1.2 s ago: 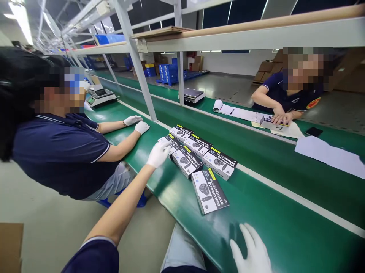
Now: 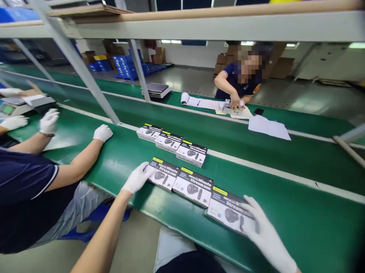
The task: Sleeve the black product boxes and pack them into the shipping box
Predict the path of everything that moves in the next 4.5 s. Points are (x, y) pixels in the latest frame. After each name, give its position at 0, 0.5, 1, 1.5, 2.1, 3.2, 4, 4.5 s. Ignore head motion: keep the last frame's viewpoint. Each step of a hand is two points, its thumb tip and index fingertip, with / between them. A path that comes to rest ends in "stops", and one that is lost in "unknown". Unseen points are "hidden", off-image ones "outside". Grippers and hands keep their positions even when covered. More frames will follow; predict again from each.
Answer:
black and white product box: (163, 174) (192, 199) (196, 197) (198, 196) (203, 192) (260, 264) (301, 226) (301, 226)
black and white product box: (193, 187) (236, 215) (236, 213) (236, 213) (245, 224) (263, 235) (323, 225) (323, 225)
black and white product box: (231, 212) (299, 247) (290, 235) (288, 235) (308, 256) (262, 209) hidden hidden
left hand: (155, 169)/(152, 165) (179, 195)/(176, 185) (177, 193)/(175, 185) (178, 199)/(174, 182) (194, 177)/(188, 174) (234, 259)/(250, 229) (268, 212)/(271, 195) (154, 128)/(154, 124)
right hand: (243, 224)/(240, 206) (317, 253)/(313, 242) (345, 260)/(326, 239) (317, 261)/(315, 238) (316, 249)/(316, 245) (266, 228)/(263, 207) unknown

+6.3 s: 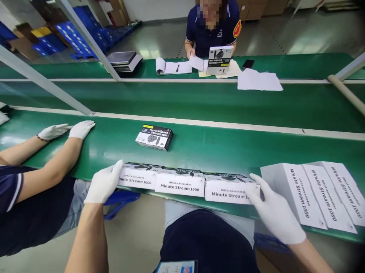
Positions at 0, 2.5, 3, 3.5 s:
black and white product box: (137, 177) (251, 180) stops
black and white product box: (180, 183) (280, 175) stops
black and white product box: (229, 189) hidden (288, 180) (290, 181)
black and white product box: (154, 137) (159, 137) (193, 161) (209, 169)
left hand: (124, 161)/(125, 170) (153, 128)/(150, 123) (183, 181)/(184, 148) (200, 159)/(211, 157)

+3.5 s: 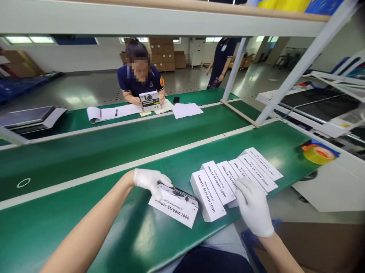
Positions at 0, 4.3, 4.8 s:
black and white product box: (232, 177) hidden (262, 171)
left hand: (160, 202)/(172, 192) outside outside

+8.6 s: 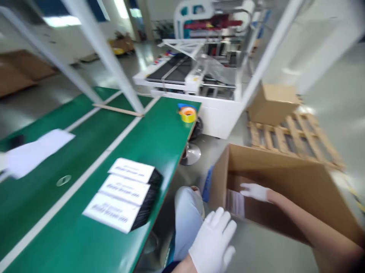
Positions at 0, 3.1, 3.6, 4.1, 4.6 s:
black and white product box: (128, 190) hidden hidden (258, 203) hidden
black and white product box: (135, 171) hidden hidden (251, 201) hidden
black and white product box: (115, 213) (115, 213) (115, 213) (115, 213) (158, 162)
left hand: (234, 251)/(234, 225) (233, 232)/(237, 220) (229, 232)/(234, 220) (234, 236)/(239, 217) (211, 255)/(208, 242)

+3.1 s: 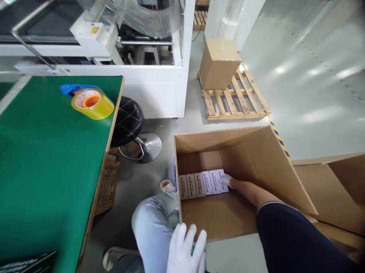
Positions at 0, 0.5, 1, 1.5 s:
black and white product box: (31, 264) (31, 264) (31, 264) (74, 205)
left hand: (203, 246)/(203, 233) (199, 248)/(202, 232) (202, 270)/(202, 242) outside

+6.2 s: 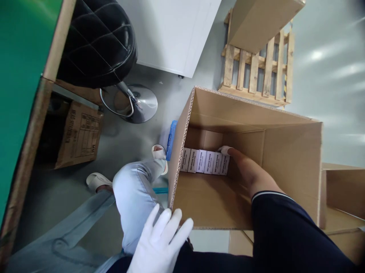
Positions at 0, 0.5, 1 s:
left hand: (179, 231)/(189, 220) (178, 216)/(183, 212) (177, 212)/(184, 211)

